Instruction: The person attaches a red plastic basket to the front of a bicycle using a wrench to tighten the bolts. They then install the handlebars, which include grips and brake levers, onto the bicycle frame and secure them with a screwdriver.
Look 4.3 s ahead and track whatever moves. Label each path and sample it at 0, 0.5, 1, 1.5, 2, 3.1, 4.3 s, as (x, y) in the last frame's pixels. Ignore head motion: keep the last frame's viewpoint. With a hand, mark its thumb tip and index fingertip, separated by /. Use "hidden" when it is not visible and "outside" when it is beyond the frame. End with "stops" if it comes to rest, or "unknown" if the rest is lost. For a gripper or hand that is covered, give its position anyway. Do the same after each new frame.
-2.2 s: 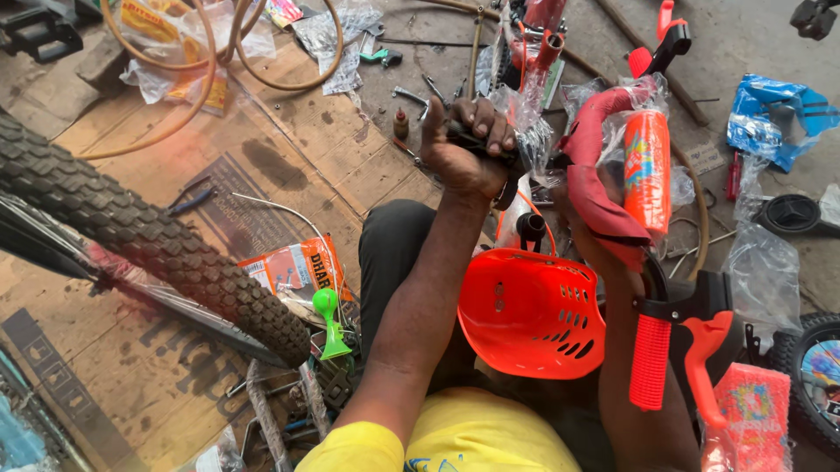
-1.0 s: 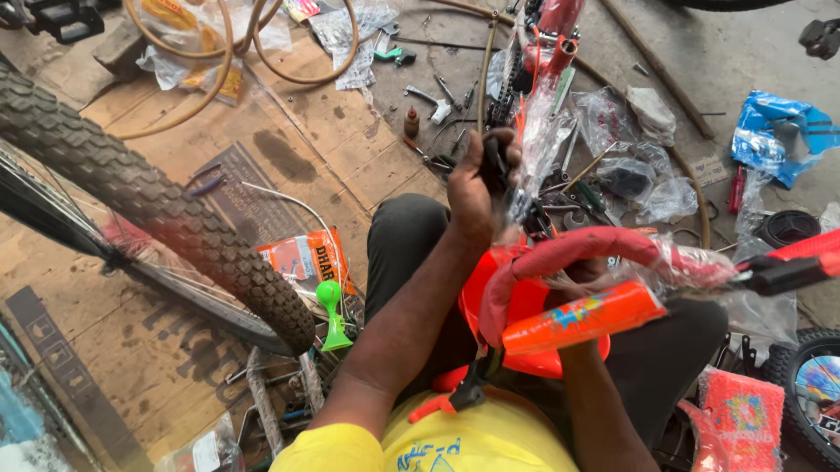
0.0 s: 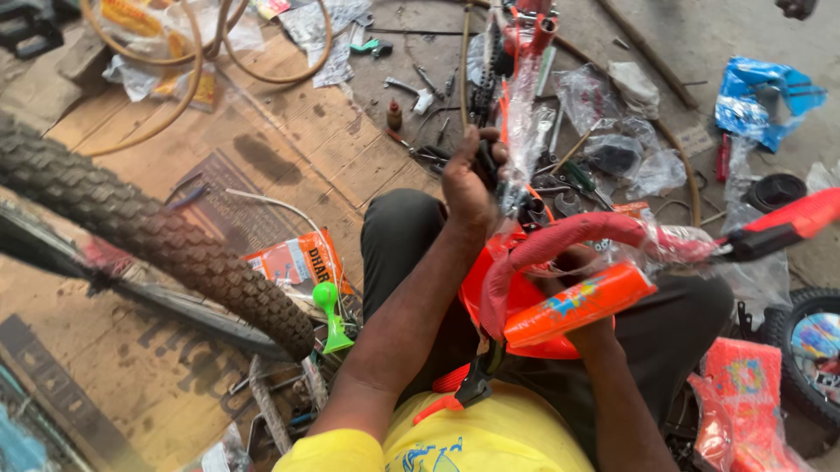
left hand: (469, 129)/(493, 135) (475, 133)/(498, 140) (467, 130)/(497, 134) (464, 129)/(495, 132) (474, 126)/(504, 133) (465, 130)/(493, 134) (489, 147)/(498, 129)
right hand: (544, 272)/(546, 273) (548, 275)/(550, 274) (541, 283)/(543, 280) (547, 272)/(548, 269) (546, 269)/(547, 266) (539, 263)/(543, 256) (553, 259)/(555, 249)

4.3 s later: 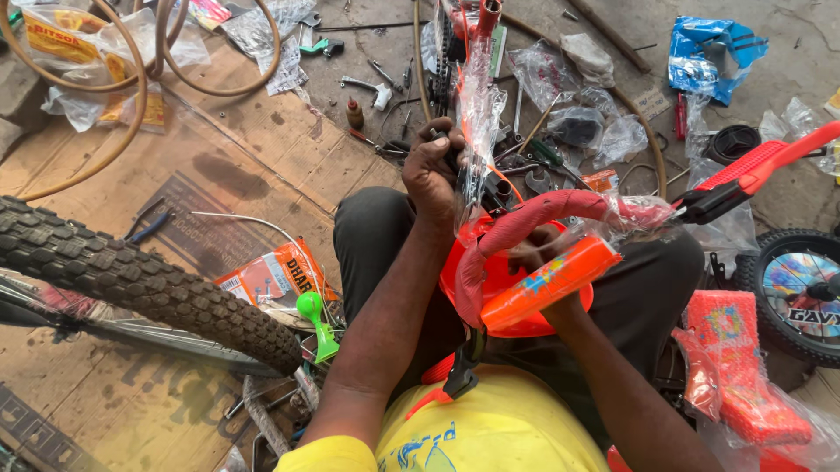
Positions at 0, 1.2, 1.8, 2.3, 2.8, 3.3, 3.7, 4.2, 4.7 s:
handlebar with red grips and orange pad: (549, 279) (590, 249) (724, 206) (790, 124) (621, 163) (606, 143) (559, 97) (539, 113) (534, 127)
small red bicycle frame with basket: (478, 59) (478, 59) (478, 59) (478, 59) (490, 157) (488, 173) (487, 171) (473, 68) (478, 77)
clear plastic stem wrapper: (475, 151) (481, 86) (507, 128) (578, 180) hidden hidden hidden hidden hidden
left hand: (437, 142)/(443, 122) (451, 99)/(431, 67) (506, 121)/(508, 101) (459, 138)/(464, 121) (493, 188)/(491, 157) (492, 182)/(496, 173) (487, 185)/(491, 172) (483, 181)/(485, 172) (477, 165)/(474, 159)
right hand: (521, 242)/(522, 232) (538, 316)/(548, 266) (632, 307)/(640, 254) (744, 204)/(772, 153) (696, 215)/(669, 150) (679, 179)/(646, 124) (609, 159)/(596, 87) (600, 153)/(582, 91) (596, 146)/(576, 104)

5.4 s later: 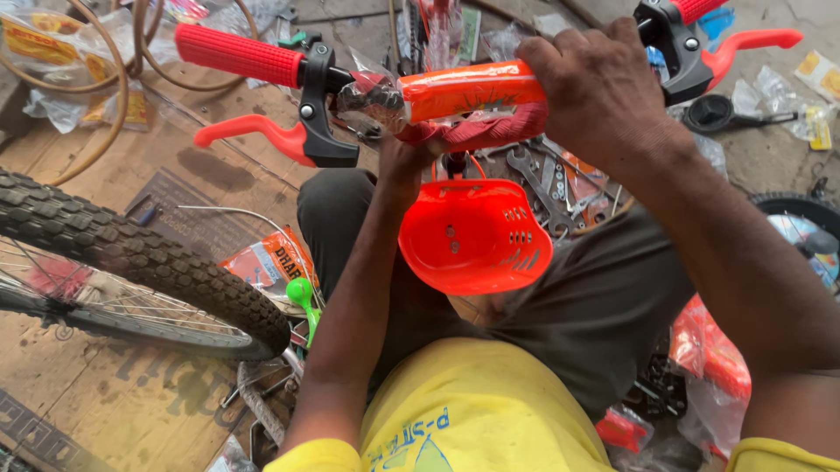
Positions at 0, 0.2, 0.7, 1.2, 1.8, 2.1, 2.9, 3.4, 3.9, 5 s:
handlebar with red grips and orange pad: (479, 89) (466, 93) (453, 87) (457, 92) (462, 113) (448, 110) (451, 122) (442, 131) (443, 126) (443, 123)
left hand: (446, 133)/(446, 129) (412, 132)/(403, 103) (406, 104)/(396, 102) (407, 100)/(393, 97) (429, 151)/(416, 143) (398, 121)/(388, 106) (400, 137)/(385, 125) (398, 150)/(381, 125) (394, 147)/(374, 135) (397, 147)/(379, 134)
right hand: (542, 86)/(535, 58) (535, 88)/(528, 58) (528, 90)/(532, 82) (523, 92)/(530, 72) (494, 86)/(511, 60) (507, 105)/(512, 85) (519, 130)/(515, 119) (463, 112)/(439, 107) (439, 94)/(423, 95) (446, 102)/(433, 93)

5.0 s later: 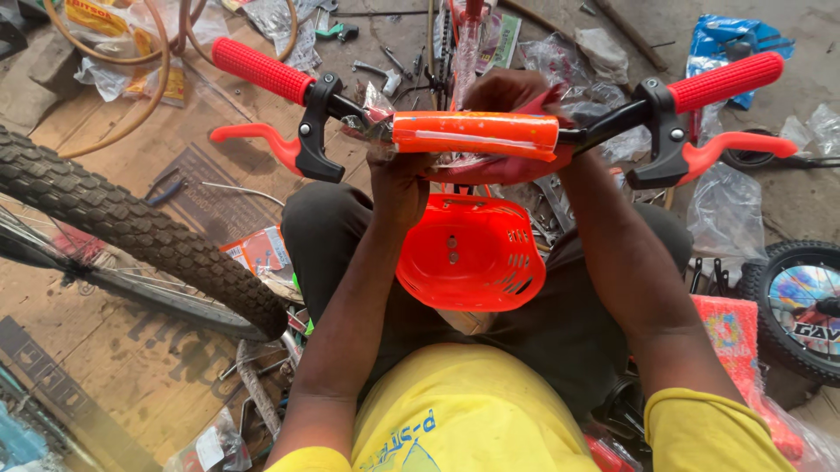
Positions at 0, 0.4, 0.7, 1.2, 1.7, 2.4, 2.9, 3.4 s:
handlebar with red grips and orange pad: (475, 134) (473, 135) (472, 137) (480, 157) (480, 165) (495, 142) (502, 73) (427, 89)
small red bicycle frame with basket: (463, 66) (463, 66) (463, 66) (463, 66) (475, 54) (529, 25) (649, 119) (552, 147)
left hand: (428, 152)/(412, 138) (429, 153)/(417, 141) (431, 153)/(418, 137) (429, 183)/(437, 171) (446, 176)/(443, 189) (421, 135)/(424, 122) (479, 44)/(472, 40) (458, 49)/(453, 53)
right hand: (482, 115)/(470, 104) (483, 115)/(469, 96) (480, 117)/(470, 104) (482, 63)/(478, 75) (456, 56)/(473, 37) (504, 41)/(506, 29) (661, 126)/(641, 118) (557, 154)/(554, 151)

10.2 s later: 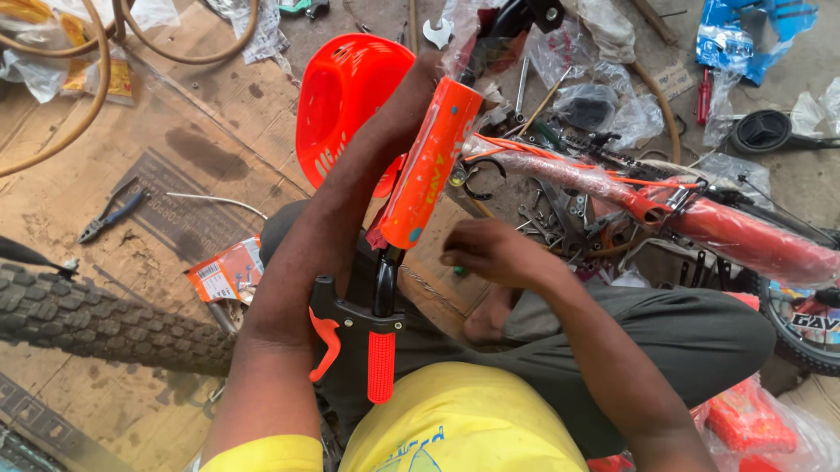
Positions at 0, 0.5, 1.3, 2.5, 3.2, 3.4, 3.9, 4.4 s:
handlebar with red grips and orange pad: (430, 163) (428, 155) (445, 142) (435, 158) (436, 154) stops
small red bicycle frame with basket: (604, 186) (594, 190) (622, 183) (605, 175) (671, 204) (610, 187) stops
metal wrench: hidden hidden hidden (557, 195) (483, 162) (477, 192) (496, 109) (495, 173)
left hand: (471, 90)/(474, 89) (480, 94)/(470, 94) (470, 107)/(461, 103) (476, 81)/(470, 62) (487, 92)/(484, 75) (488, 91)/(480, 81) (483, 86)/(483, 83) (489, 91)/(482, 82)
right hand: (452, 257)/(452, 251) (448, 187)/(443, 166) (462, 180)/(483, 176) (539, 209)/(546, 207) (505, 164)/(493, 152) (499, 197)/(490, 186) (484, 123)/(526, 46) (514, 179)/(536, 170)

